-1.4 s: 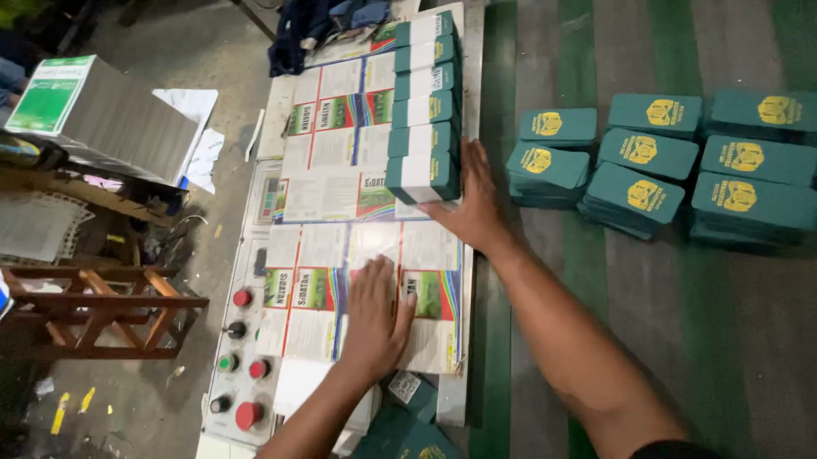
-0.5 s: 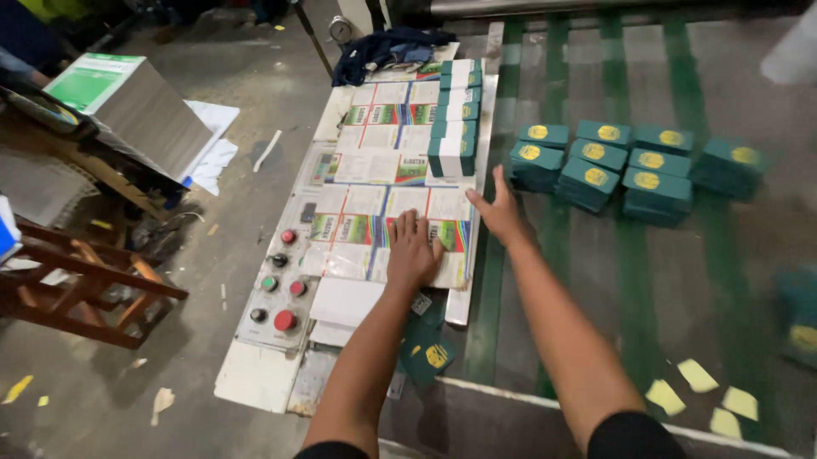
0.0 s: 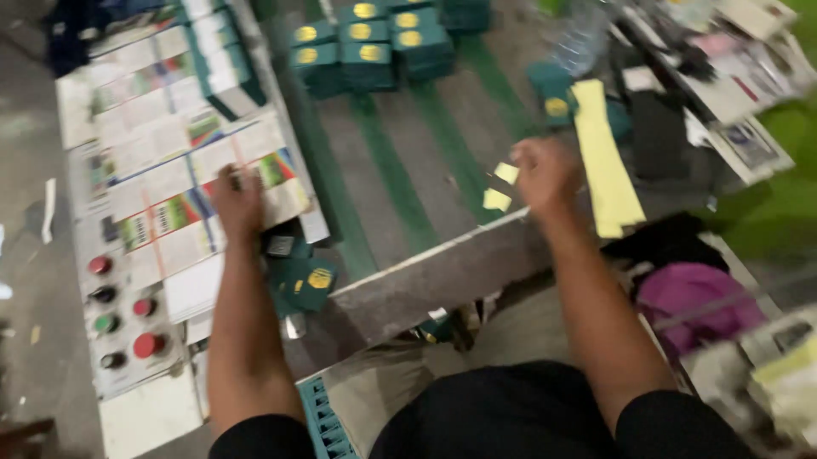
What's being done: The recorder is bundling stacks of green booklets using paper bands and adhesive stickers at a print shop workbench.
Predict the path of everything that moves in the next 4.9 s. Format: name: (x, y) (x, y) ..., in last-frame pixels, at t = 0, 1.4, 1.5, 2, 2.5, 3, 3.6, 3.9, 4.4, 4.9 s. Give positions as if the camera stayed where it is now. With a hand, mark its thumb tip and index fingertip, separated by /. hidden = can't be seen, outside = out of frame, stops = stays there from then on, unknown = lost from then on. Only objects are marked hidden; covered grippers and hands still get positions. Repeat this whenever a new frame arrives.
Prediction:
yellow adhesive paper band: (605, 159) (441, 235) (438, 229) (430, 236) (405, 221) (407, 214) (399, 209) (396, 210) (399, 214) (395, 220)
left hand: (254, 173)/(235, 166) (452, 298)/(453, 300) (443, 297)/(446, 302) (438, 295)/(441, 301) (435, 286)/(437, 282) (440, 287)/(438, 282) (433, 282)/(433, 275) (435, 280)/(432, 278) (434, 283)/(430, 281) (434, 286)/(432, 285)
right hand: (515, 155)/(520, 149) (461, 252)/(459, 243) (454, 250)/(452, 242) (450, 265)/(457, 239) (442, 284)/(441, 260) (446, 277)/(446, 255) (442, 276)/(445, 253) (441, 277)/(441, 258) (442, 277)/(441, 261) (441, 271)/(436, 264)

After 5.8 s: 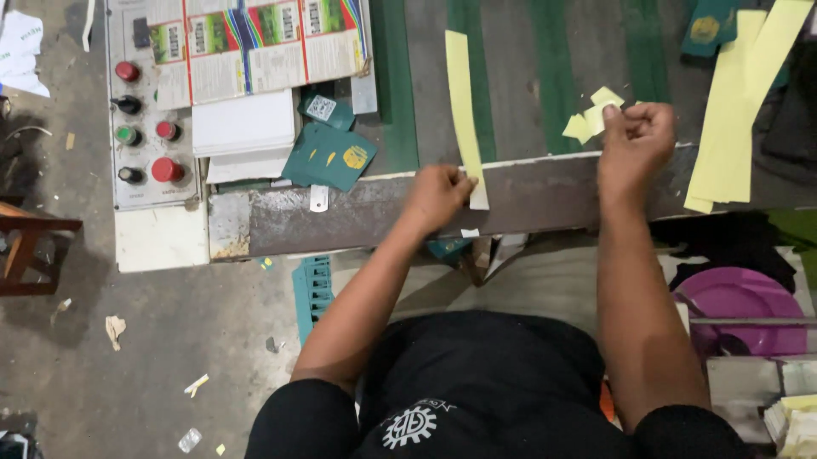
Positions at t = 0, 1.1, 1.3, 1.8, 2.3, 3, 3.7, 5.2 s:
stack of green booklets: outside outside outside outside outside outside (538, 118) (490, 103)
yellow adhesive paper band: (463, 120) (430, 116) (416, 111) (402, 110) (404, 112) (410, 120) (469, 154) (479, 133)
left hand: (476, 180)/(465, 194) (461, 106)/(447, 122) (458, 106)/(445, 121) (456, 109)/(445, 121) (455, 112)/(445, 122) (448, 105)/(442, 112) (475, 130)/(473, 109) (479, 147)/(449, 78)
right hand: (612, 107)/(628, 111) outside outside outside outside outside (584, 111)/(582, 100) (490, 145)/(515, 71)

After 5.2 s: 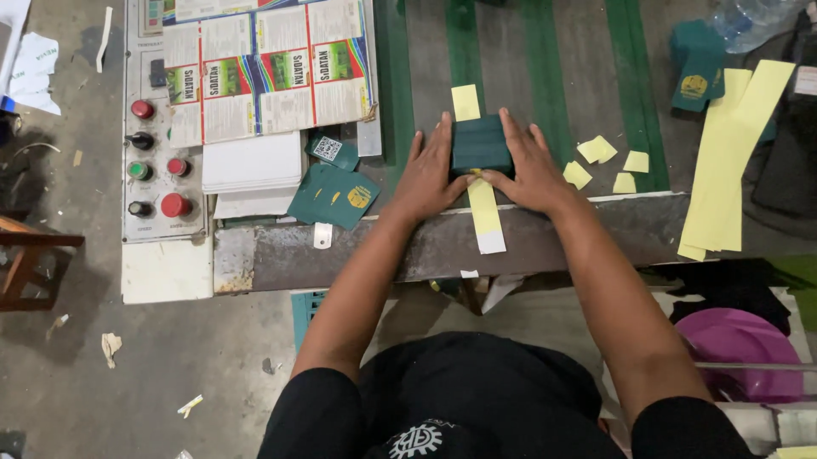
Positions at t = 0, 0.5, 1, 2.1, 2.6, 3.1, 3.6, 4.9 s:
stack of green booklets: (481, 145) (480, 143) (481, 138) (480, 190) (476, 159) (470, 153) (472, 152) (478, 167)
left hand: (473, 179)/(443, 115) (471, 176)/(441, 122) (470, 177)/(441, 125) (456, 185)/(465, 183) (469, 191)/(430, 116) (461, 185)/(433, 129) (466, 183)/(432, 131) (469, 168)/(450, 183)
right hand: (483, 177)/(506, 108) (485, 174)/(511, 109) (485, 176)/(513, 110) (518, 206)/(505, 188) (491, 194)/(508, 112) (480, 184)/(498, 120) (476, 187)/(503, 120) (493, 160)/(498, 172)

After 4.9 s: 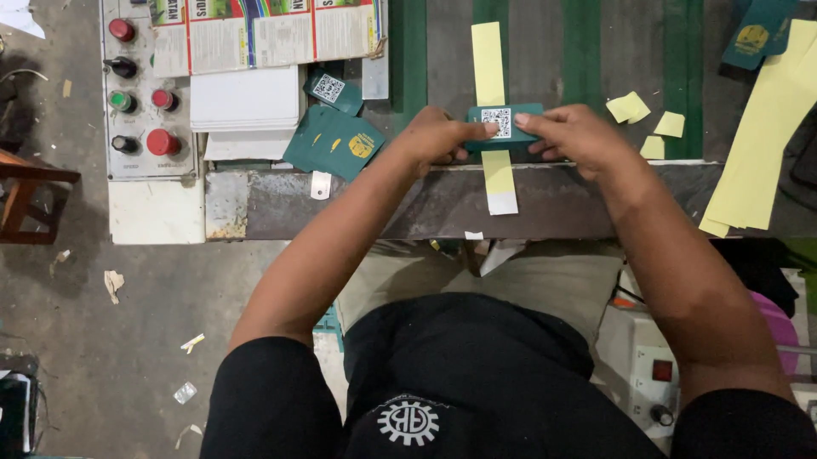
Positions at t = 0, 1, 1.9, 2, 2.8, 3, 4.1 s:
yellow adhesive paper band: (493, 102) (493, 102) (490, 97) (491, 98) (485, 136) stops
left hand: (494, 131)/(470, 144) (493, 136)/(460, 149) (482, 148)/(485, 118) (482, 148)/(485, 119) (482, 142)/(470, 113) (481, 142)/(472, 119) (484, 146)/(479, 118)
right hand: (521, 121)/(525, 133) (512, 121)/(525, 137) (487, 44)/(492, 2) (483, 47)/(492, 13) (506, 137)/(490, 124) (508, 138)/(492, 128) (496, 137)/(497, 135)

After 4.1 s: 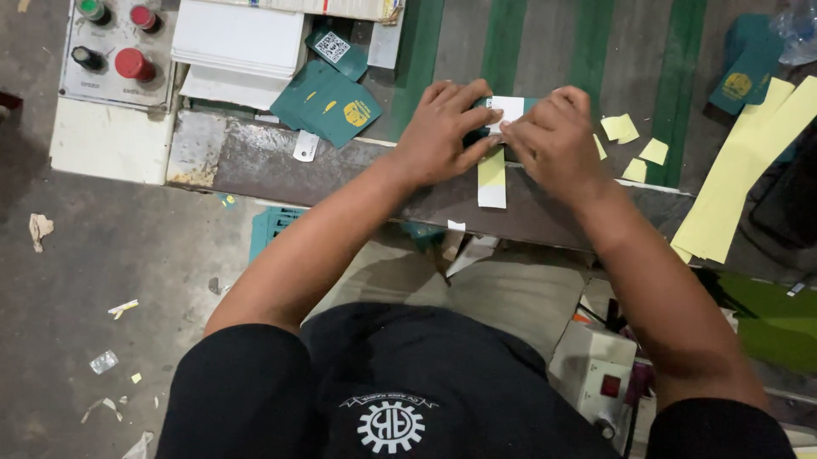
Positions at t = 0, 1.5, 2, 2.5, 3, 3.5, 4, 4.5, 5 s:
stack of green booklets: (509, 120) (494, 126) (499, 124) (502, 125) (502, 125) (506, 114) (506, 97) (488, 141) (503, 115)
yellow adhesive paper band: (499, 134) (491, 127) (494, 126) (501, 127) (498, 125) (504, 116) (509, 104) (487, 141) (504, 116)
left hand: (493, 143)/(496, 114) (473, 150)/(491, 121) (477, 153)/(487, 113) (492, 140)/(485, 89) (491, 145)/(500, 98) (489, 120)/(486, 95) (456, 121)/(443, 104) (476, 159)/(484, 66) (481, 152)/(471, 65)
right hand: (507, 137)/(510, 135) (502, 131)/(501, 104) (497, 127)/(512, 120) (496, 106)/(512, 53) (542, 76)/(542, 64) (514, 124)/(532, 91) (499, 123)/(532, 56) (490, 176)/(524, 104) (496, 159)/(549, 88)

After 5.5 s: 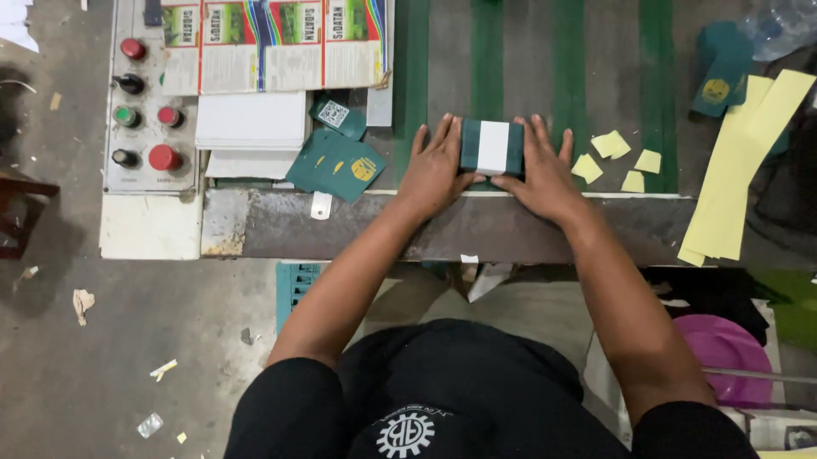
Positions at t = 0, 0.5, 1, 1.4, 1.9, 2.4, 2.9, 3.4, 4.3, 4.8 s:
stack of green booklets: (492, 148) (496, 129) (398, 16) outside outside outside outside stops
yellow adhesive paper band: (493, 147) (496, 129) (397, 14) outside outside outside outside stops
yellow adhesive paper band: (747, 161) (747, 161) (747, 161) (747, 161) (747, 161) (747, 161) (747, 161) (747, 161) outside (531, 195)
left hand: (480, 177)/(455, 119) (472, 143)/(453, 125) (394, 31)/(397, 53) outside outside outside outside (514, 251)/(505, 235) (485, 288)/(483, 284) (506, 268)/(507, 269)
right hand: (495, 182)/(522, 119) (509, 146)/(508, 131) (482, 135)/(513, 91) (482, 140)/(503, 102) (485, 139)/(497, 114) (486, 138)/(495, 123) (486, 135)/(495, 122) (545, 134)/(553, 116) (762, 197)/(777, 202) (516, 215)/(518, 205)

